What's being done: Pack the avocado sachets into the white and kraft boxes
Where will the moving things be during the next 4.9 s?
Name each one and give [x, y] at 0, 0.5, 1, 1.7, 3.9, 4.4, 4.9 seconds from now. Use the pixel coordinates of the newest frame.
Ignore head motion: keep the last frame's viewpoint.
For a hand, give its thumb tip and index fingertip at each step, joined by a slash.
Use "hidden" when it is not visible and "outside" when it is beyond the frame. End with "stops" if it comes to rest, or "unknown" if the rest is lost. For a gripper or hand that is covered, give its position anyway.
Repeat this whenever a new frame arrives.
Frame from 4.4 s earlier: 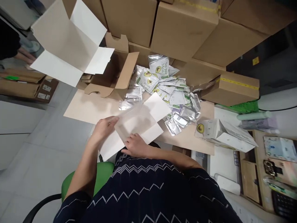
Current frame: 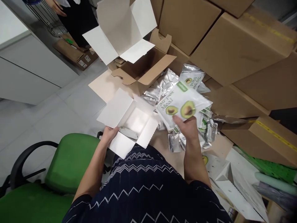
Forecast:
avocado sachet: [182, 104] [150, 119] [127, 129] [129, 130] hidden hidden hidden
avocado sachet: hidden hidden hidden hidden [189, 100] [179, 111] [184, 102]
left hand: [119, 128]/[118, 126] [119, 128]/[119, 127] [118, 128]/[119, 128] [121, 126]/[118, 121] stops

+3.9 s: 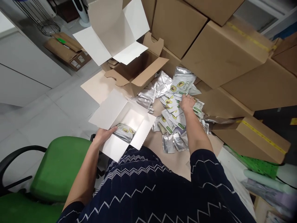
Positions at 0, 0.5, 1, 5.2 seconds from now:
avocado sachet: [182, 102] [173, 113] [177, 104] hidden
right hand: [181, 101]/[184, 96] [170, 119]/[170, 117] [187, 109]/[185, 109] [128, 131]/[128, 127]

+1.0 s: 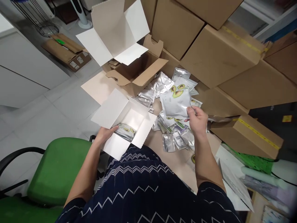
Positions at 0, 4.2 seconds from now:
right hand: [187, 108]/[185, 108] [129, 130]/[129, 126]

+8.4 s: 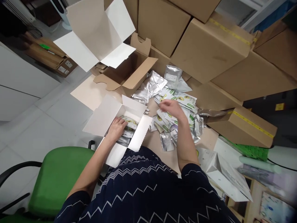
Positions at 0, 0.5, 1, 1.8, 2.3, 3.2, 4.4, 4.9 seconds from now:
avocado sachet: [186, 100] [188, 104] [135, 111] [132, 119] [132, 119] hidden hidden hidden
avocado sachet: hidden hidden hidden hidden [185, 98] [126, 115] hidden hidden
left hand: [123, 126]/[128, 125] [123, 126]/[128, 126] [122, 126]/[127, 125] [123, 125]/[129, 120] [124, 125]/[129, 122] [126, 122]/[130, 121] [115, 136]/[103, 141] [114, 134]/[108, 138]
right hand: [158, 105]/[157, 106] [193, 98]/[191, 98] [148, 103]/[145, 102] [164, 101]/[164, 100] [191, 99]/[189, 100] [125, 117]/[126, 117] [136, 119]/[134, 110] [147, 123]/[140, 119]

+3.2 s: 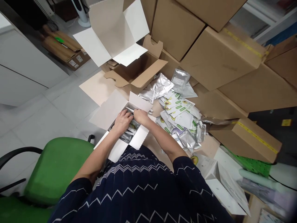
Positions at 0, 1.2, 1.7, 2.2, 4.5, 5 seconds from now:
white Super Meal box: [126, 123] [127, 123] [129, 124] [125, 120] [242, 157] [234, 149]
left hand: [130, 119]/[134, 118] [118, 131]/[106, 134] [117, 129]/[110, 132] [107, 130]/[110, 127] [228, 153]/[222, 137] [210, 140]/[210, 131]
right hand: [130, 114]/[131, 114] [140, 117]/[139, 108] [150, 123]/[144, 117] [137, 118]/[136, 108] [251, 170]/[247, 168] [243, 163]/[240, 164]

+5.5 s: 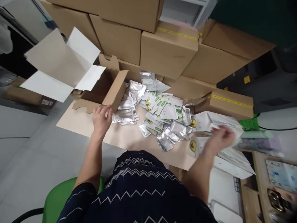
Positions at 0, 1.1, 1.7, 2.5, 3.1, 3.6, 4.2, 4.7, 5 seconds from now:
open kraft box with tabbed flaps: [102, 89] [105, 90] [104, 95] [115, 141] [118, 132] [120, 135] [125, 133] stops
avocado sachet: [169, 112] [169, 112] [169, 112] [169, 112] [169, 112] [169, 112] [193, 113] [113, 137] [108, 136]
left hand: [111, 109]/[112, 106] [109, 107]/[107, 105] [106, 114]/[105, 109] [89, 173]/[96, 168] [99, 157]/[107, 154] [127, 154]/[127, 146] [134, 151]/[134, 146] [105, 152]/[106, 154] [101, 151]/[103, 150]

